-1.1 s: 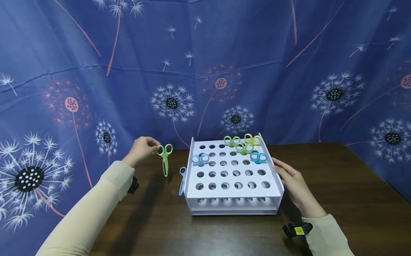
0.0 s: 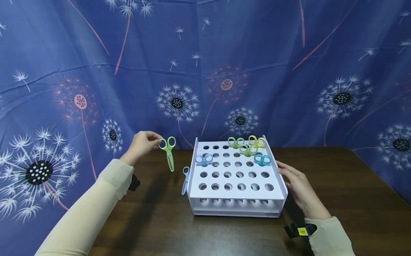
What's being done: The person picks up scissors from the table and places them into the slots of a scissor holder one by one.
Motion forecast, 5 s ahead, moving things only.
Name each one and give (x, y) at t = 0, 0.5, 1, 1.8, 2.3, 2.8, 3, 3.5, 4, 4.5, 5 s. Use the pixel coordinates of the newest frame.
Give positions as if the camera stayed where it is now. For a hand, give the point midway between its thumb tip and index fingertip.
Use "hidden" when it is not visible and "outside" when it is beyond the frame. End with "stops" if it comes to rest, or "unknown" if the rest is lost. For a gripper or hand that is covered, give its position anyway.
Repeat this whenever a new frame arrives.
green scissors: (169, 151) (170, 153) (172, 151) (174, 138) (179, 133) (182, 132) (185, 132) (194, 135) (202, 140) (206, 143) (211, 149)
left hand: (164, 141) (165, 143) (168, 140) (168, 126) (172, 120) (174, 120) (177, 120) (187, 123) (195, 127) (199, 131) (206, 136)

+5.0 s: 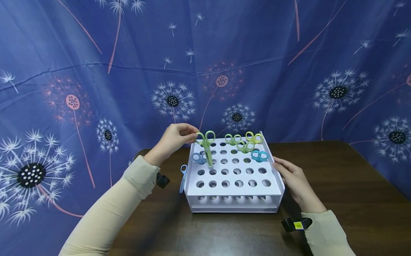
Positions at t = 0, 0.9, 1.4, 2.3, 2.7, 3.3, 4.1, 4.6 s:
green scissors: (207, 146) (209, 154) (210, 158) (212, 163) (212, 165) (212, 169) stops
left hand: (202, 134) (205, 142) (206, 148) (208, 153) (209, 156) (210, 161) stops

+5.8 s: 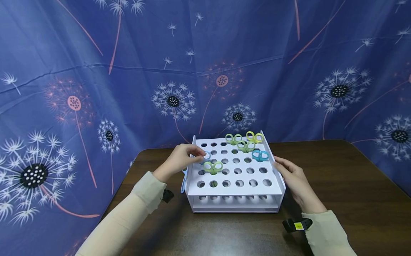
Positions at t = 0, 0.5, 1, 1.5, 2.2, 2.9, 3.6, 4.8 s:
left hand: (207, 158) (204, 157) (200, 156) (195, 155) (188, 155) (188, 158) (189, 161) (192, 164)

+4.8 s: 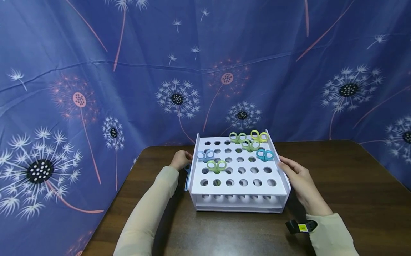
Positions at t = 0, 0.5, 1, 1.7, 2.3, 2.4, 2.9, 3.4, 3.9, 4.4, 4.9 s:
light blue scissors: (188, 177) (189, 176) (189, 173) (189, 170) (188, 169) (188, 170) (189, 169) (187, 167) (186, 163) (187, 161) (186, 156)
left hand: (195, 163) (191, 165) (190, 164) (190, 165) (191, 165) (190, 165) (188, 163) (184, 158) (183, 154) (185, 150) (185, 145)

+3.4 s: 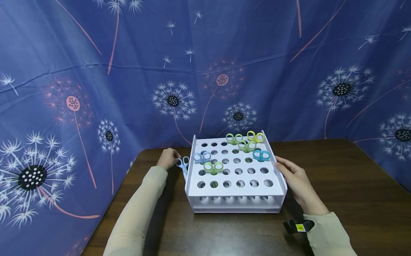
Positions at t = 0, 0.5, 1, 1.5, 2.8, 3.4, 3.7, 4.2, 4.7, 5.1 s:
light blue scissors: (184, 169) (182, 165) (183, 163) (182, 158) (179, 148) (179, 145) (179, 142) (180, 140) (182, 138) (184, 136)
left hand: (181, 160) (179, 156) (182, 152) (181, 147) (177, 139) (177, 135) (177, 132) (178, 129) (180, 126) (181, 124)

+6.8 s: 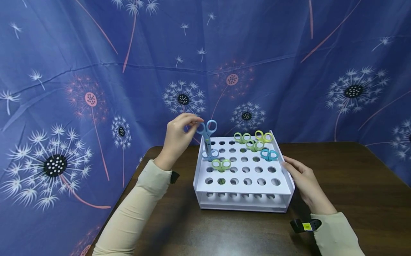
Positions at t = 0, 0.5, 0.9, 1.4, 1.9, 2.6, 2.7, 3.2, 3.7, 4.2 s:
light blue scissors: (207, 137) (214, 138) (220, 142) (226, 147) (231, 154) (234, 162) (234, 163) (234, 167) (234, 171) (234, 174)
left hand: (204, 122) (211, 123) (217, 128) (223, 133) (227, 140) (233, 150) (233, 151) (233, 156) (232, 161) (234, 163)

